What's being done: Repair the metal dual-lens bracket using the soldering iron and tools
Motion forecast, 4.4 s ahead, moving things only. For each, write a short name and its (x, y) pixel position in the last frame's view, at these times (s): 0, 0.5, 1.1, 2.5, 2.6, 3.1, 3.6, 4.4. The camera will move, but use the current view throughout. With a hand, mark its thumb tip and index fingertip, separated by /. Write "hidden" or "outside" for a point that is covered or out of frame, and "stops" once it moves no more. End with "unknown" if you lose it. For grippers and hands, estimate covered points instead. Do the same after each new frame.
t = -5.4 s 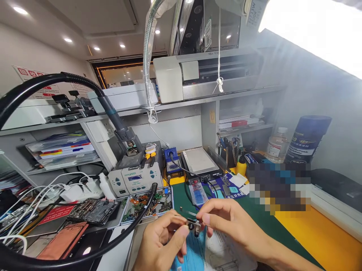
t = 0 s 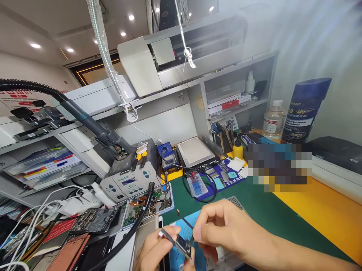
metal dual-lens bracket with flex cables: (183, 245) (186, 244) (179, 224) (188, 235) (188, 234) (187, 231) (188, 231) (189, 240)
right hand: (196, 239)/(202, 248) (194, 227)/(204, 239) (198, 221)/(191, 217) (190, 229)/(189, 243) (190, 228)/(189, 243) (193, 237)/(190, 239) (195, 235)/(197, 240) (201, 245)/(198, 256)

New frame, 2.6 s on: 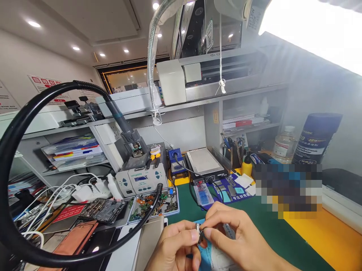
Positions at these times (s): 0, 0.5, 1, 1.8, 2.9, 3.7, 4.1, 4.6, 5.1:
metal dual-lens bracket with flex cables: (200, 233) (199, 230) (199, 230) (201, 238) (198, 233) (197, 230) (195, 224) (196, 232) (198, 239)
left hand: (199, 228)/(202, 238) (197, 229)/(201, 231) (200, 233)/(201, 229) (204, 245)/(202, 233) (201, 240)/(200, 229) (199, 236)/(199, 227) (197, 234)/(195, 218) (191, 240)/(194, 223) (189, 245)/(195, 230)
right hand: (204, 227)/(201, 240) (205, 236)/(202, 237) (206, 236)/(209, 239) (212, 244)/(211, 251) (209, 241)/(207, 244) (214, 243)/(208, 248) (221, 236)/(209, 232) (207, 232)/(213, 242) (206, 240)/(214, 246)

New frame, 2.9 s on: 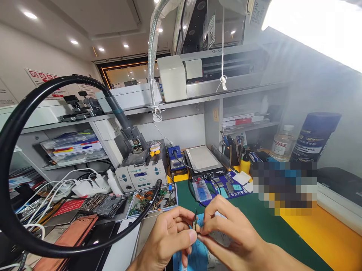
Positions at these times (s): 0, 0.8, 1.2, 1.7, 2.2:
metal dual-lens bracket with flex cables: (196, 227) (195, 224) (193, 218) (194, 225) (196, 232)
left hand: (198, 232)/(197, 223) (197, 229)/(197, 221) (195, 227)/(193, 213) (188, 233)/(192, 216) (187, 238)/(193, 223)
right hand: (206, 234)/(205, 236) (211, 236)/(205, 240) (218, 229)/(207, 225) (204, 226)/(210, 235) (203, 233)/(211, 239)

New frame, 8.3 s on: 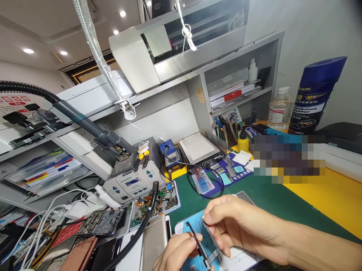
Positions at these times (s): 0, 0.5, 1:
metal dual-lens bracket with flex cables: (205, 257) (187, 236) (181, 224)
right hand: (206, 220)/(212, 228) (203, 219)/(202, 222) (197, 222)/(197, 220)

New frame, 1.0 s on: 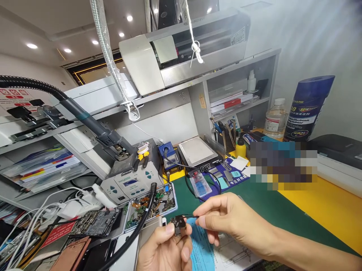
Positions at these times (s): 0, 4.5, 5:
metal dual-lens bracket with flex cables: (180, 224) (190, 242) (190, 242)
right hand: (196, 223)/(195, 221) (208, 239)/(211, 245) (205, 241)/(212, 244)

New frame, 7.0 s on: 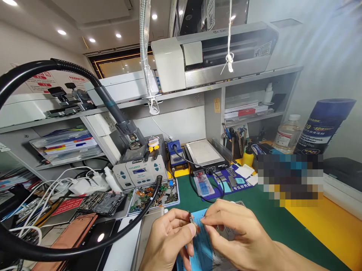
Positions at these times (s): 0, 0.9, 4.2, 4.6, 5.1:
left hand: (199, 221)/(195, 223) (196, 219)/(195, 223) (202, 231)/(191, 218) (191, 228)/(185, 212) (199, 232)/(189, 214)
right hand: (209, 228)/(201, 228) (212, 231)/(201, 221) (216, 235)/(205, 233) (206, 227)/(208, 237) (203, 234)/(203, 235)

